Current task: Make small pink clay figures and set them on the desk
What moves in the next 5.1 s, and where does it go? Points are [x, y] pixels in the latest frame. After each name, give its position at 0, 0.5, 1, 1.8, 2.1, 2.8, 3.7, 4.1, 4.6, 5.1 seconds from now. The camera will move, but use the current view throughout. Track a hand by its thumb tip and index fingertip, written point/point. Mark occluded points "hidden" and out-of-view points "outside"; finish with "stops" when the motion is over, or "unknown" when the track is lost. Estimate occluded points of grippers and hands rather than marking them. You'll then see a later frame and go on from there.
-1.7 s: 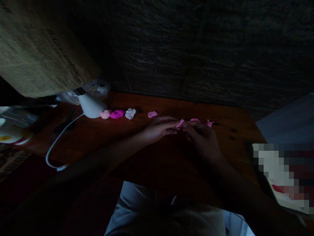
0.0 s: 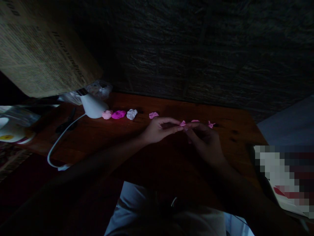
small shaped pink clay piece: [183, 124] [183, 127] [181, 127] [204, 127] [203, 127] [205, 130] hidden hidden hidden hidden
rounded pink clay figure body: [195, 121] [195, 121] [195, 121] [195, 121] [195, 121] [195, 121] [195, 121] [197, 122] [187, 125] [187, 125]
left hand: [183, 129]/[184, 127] [181, 131]/[183, 130] [180, 131]/[184, 128] [181, 133]/[184, 126] [181, 133]/[184, 127] [181, 134]/[185, 128] [193, 130]/[190, 116] [196, 128]/[197, 117] [189, 132]/[190, 119] [188, 132]/[190, 119]
right hand: [184, 127]/[182, 128] [181, 131]/[181, 127] [180, 130]/[182, 128] [201, 124]/[200, 125] [200, 123]/[196, 124] [203, 122]/[199, 122] [203, 121]/[199, 118] [210, 118]/[206, 116] [194, 126]/[190, 126] [192, 127]/[190, 121]

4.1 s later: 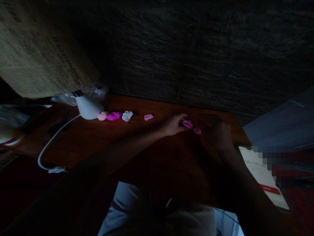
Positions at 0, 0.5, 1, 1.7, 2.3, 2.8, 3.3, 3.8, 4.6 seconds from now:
rounded pink clay figure body: [187, 124] [179, 127] [179, 126] [180, 127] [181, 124] [181, 123] [181, 125] [181, 125] [182, 127]
left hand: [188, 130]/[189, 119] [181, 133]/[182, 122] [181, 133]/[182, 121] [182, 134]/[184, 120] [182, 129]/[183, 118] [181, 130]/[183, 118] [181, 130]/[183, 120] [182, 131]/[183, 120] [182, 134]/[183, 121]
right hand: [200, 121]/[197, 118] [185, 128]/[182, 127] [184, 128]/[183, 123] [187, 127]/[183, 124] [196, 119]/[195, 117] [185, 130]/[184, 119] [188, 126]/[183, 124] stops

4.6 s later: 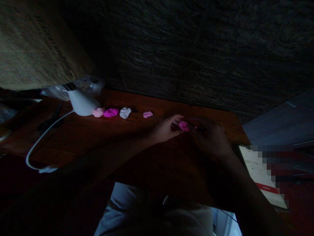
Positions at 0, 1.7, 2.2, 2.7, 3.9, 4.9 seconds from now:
rounded pink clay figure body: [184, 126] [192, 124] stops
rough pink clay lump: [148, 114] [148, 114] [148, 114] [148, 114] [150, 115] [167, 129]
left hand: [183, 132]/[184, 120] [189, 128]/[189, 120] [187, 128]/[187, 124] [190, 129]/[189, 125] [150, 117]/[150, 117] [169, 133]/[173, 130]
right hand: [190, 126]/[186, 121] [211, 116]/[207, 116] [200, 127]/[200, 126] unknown

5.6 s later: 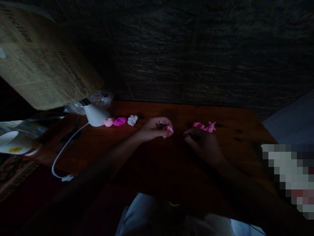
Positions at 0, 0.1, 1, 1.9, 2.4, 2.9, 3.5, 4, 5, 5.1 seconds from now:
tiny pink clay bit: [186, 134] [181, 138] [179, 139] [180, 131] [179, 133] [179, 137] [179, 135] [179, 136] [179, 132] [179, 132]
left hand: [173, 136]/[171, 131] [172, 134]/[172, 130] [180, 140]/[185, 134] [181, 134]/[186, 130] [180, 132]/[183, 131] [181, 137]/[180, 136] [181, 141]/[183, 135] [181, 141]/[184, 136] [180, 135]/[183, 132] [180, 134]/[183, 132]
right hand: [184, 136]/[182, 138] [182, 139]/[179, 142] [176, 141]/[175, 139] [182, 133]/[181, 138] [180, 134]/[179, 140] [179, 134]/[180, 141] [177, 138]/[181, 143] [178, 139]/[182, 143] [181, 133]/[181, 140] [181, 133]/[181, 140]

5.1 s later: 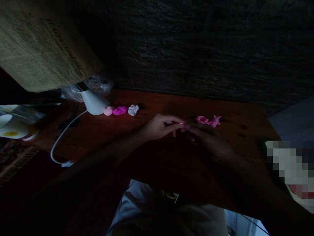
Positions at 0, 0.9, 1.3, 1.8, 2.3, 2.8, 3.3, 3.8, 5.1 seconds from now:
tiny pink clay bit: [182, 124] [181, 127] [182, 127] [186, 124] [184, 124] [174, 111] [183, 120] [188, 122] [192, 116]
left hand: [183, 127]/[186, 125] [182, 128]/[186, 127] [184, 131]/[181, 130] [185, 125]/[194, 123] [187, 131]/[192, 123] [180, 114]/[181, 112] [185, 125]/[185, 122] [188, 122]/[189, 122] [194, 120]/[195, 117]
right hand: [185, 125]/[184, 133] [182, 127]/[181, 134] [183, 126]/[182, 134] [185, 124]/[182, 130] [185, 126]/[183, 130] [190, 120]/[188, 123] [187, 123]/[186, 131] [188, 121]/[186, 126] [194, 118]/[191, 125]

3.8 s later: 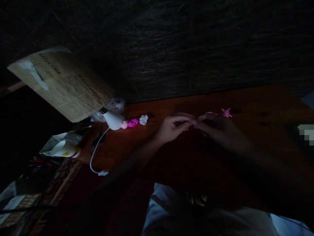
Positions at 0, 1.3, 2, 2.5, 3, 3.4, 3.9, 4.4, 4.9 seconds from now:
left hand: [193, 122]/[195, 122] [198, 119]/[200, 116] [196, 118]/[196, 119] [197, 121]/[199, 119] [197, 120]/[201, 116] [197, 118]/[205, 117] [196, 118]/[202, 119] [197, 120]/[203, 117] [196, 117]/[200, 117]
right hand: [190, 122]/[193, 126] [196, 118]/[197, 124] [195, 118]/[195, 123] [198, 116]/[198, 122] [197, 119]/[196, 124] [196, 120]/[197, 124] [196, 121]/[197, 126] [196, 119]/[198, 128] [196, 119]/[196, 126]

